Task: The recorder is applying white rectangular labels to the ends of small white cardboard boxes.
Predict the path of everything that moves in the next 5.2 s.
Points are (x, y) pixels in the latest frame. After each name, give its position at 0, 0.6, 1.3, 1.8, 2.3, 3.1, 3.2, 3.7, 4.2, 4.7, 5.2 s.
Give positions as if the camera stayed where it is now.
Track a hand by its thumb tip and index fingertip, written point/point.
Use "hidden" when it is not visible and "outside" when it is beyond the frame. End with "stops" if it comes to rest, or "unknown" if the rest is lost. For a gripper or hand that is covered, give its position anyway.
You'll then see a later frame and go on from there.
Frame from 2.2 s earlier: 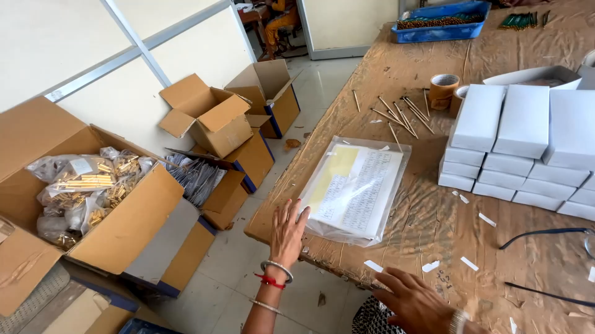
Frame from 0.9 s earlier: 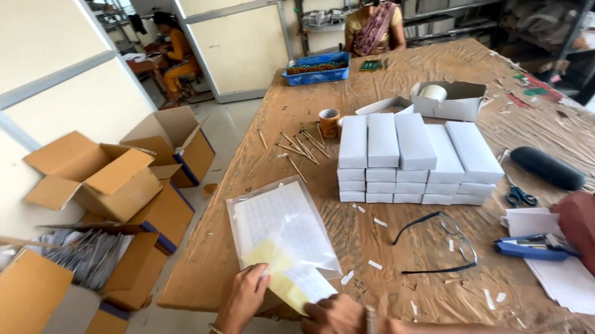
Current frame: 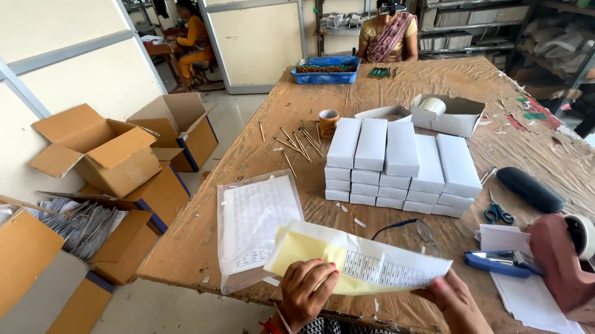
mostly used label sheet with yellow backing: (353, 264) (376, 308) (405, 299) (369, 295) (319, 276) (319, 248) (321, 247) (315, 244) stops
left hand: (336, 278)/(334, 273) (363, 280)/(364, 278) (417, 278)/(420, 272) (396, 274)/(399, 266) (329, 243)/(334, 240) (316, 206)/(317, 185) (317, 207)/(319, 187) (316, 206)/(319, 188) (315, 207)/(318, 189) (322, 201)/(323, 205) (322, 212)/(328, 213)
right hand: (451, 272)/(431, 253) (440, 303)/(490, 264) (424, 298)/(425, 287) (399, 295)/(402, 287) (360, 259)/(361, 258) (335, 197)/(338, 196) (335, 197)/(338, 196) (333, 195)/(336, 194) (332, 196)/(333, 196) (327, 217)/(333, 197) (322, 217)/(321, 201)

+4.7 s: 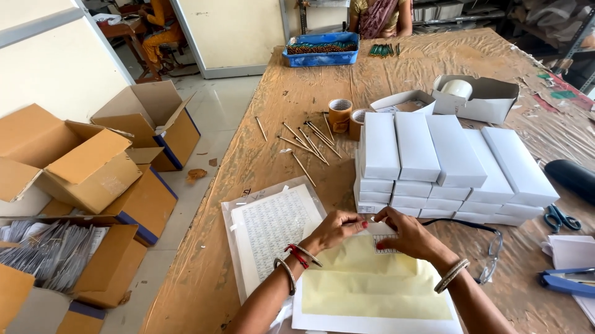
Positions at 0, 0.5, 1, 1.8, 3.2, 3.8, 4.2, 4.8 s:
small white printed label: hidden hidden (382, 216) (369, 210) (373, 198) stops
left hand: (367, 226)/(366, 228) (367, 239)/(373, 239) (352, 228)/(354, 227) (365, 238)/(373, 228) (372, 238)/(365, 245) (366, 238)/(360, 240) (367, 232)/(374, 221) (369, 233)/(374, 224)
right hand: (377, 247)/(378, 219) (375, 251)/(370, 230) (393, 218)/(391, 212) (378, 203)/(379, 200) (383, 251)/(379, 225) (387, 250)/(387, 244) (380, 195)/(383, 193) (381, 193)/(384, 190)

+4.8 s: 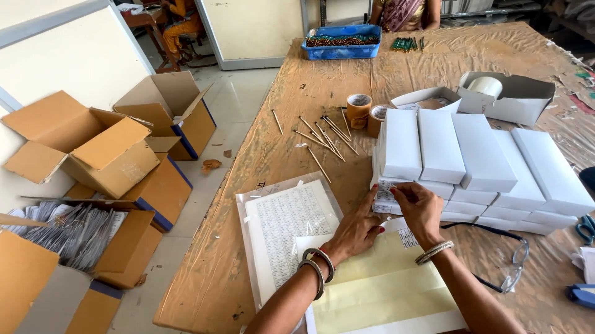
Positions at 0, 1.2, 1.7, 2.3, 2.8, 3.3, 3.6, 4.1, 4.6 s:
mostly used label sheet with yellow backing: (381, 283) (383, 289) (372, 268) (373, 269) (375, 269) (374, 268) (384, 272) (399, 281) (389, 284)
small white printed label: hidden hidden (425, 205) (388, 174) (389, 172) (393, 174) stops
left hand: (380, 230)/(386, 221) (398, 245)/(405, 246) (375, 210)/(370, 212) (384, 211)/(379, 210) (383, 212)/(377, 212) (385, 211)/(377, 214) (400, 212)/(400, 213) (425, 243)/(420, 252) (403, 226)/(397, 229)
right hand: (394, 190)/(398, 187) (410, 253)/(413, 213) (422, 218)/(421, 211) (395, 177)/(399, 174) (395, 176)/(399, 172) (403, 189)/(415, 186) (422, 226)/(425, 201) (430, 256)/(425, 232) (451, 193)/(452, 191)

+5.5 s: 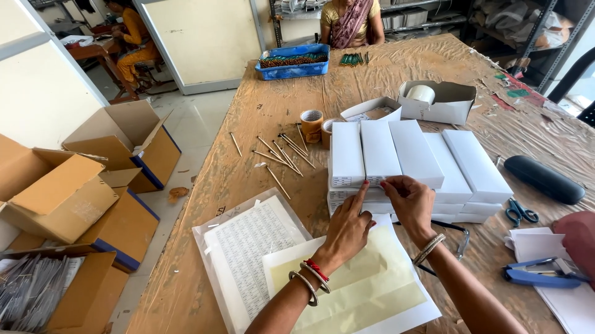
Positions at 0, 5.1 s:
small white printed label: (376, 180) (363, 175)

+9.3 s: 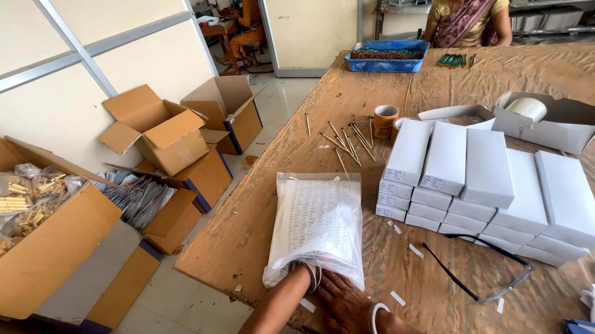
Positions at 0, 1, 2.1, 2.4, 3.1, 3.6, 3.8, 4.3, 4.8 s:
clear plastic sleeve of label sheets: (316, 230) (322, 234) (318, 245) (319, 250) (313, 241) stops
full sheet of white printed labels: hidden hidden (321, 250) (325, 257) (379, 309) (491, 325) (465, 280) (448, 256) (460, 273)
left hand: (323, 270)/(313, 271) (334, 283)/(328, 274) (324, 295)/(332, 283) (331, 312)/(338, 309) outside (383, 325)/(398, 272) (377, 266)/(350, 210) (360, 270)/(364, 240) (349, 255)/(351, 234)
right hand: (327, 320)/(311, 284) (332, 322)/(343, 279) outside/(374, 300) (386, 316)/(383, 298) (440, 325)/(435, 288) outside outside/(594, 265) (540, 314)/(536, 299) (553, 320)/(580, 298)

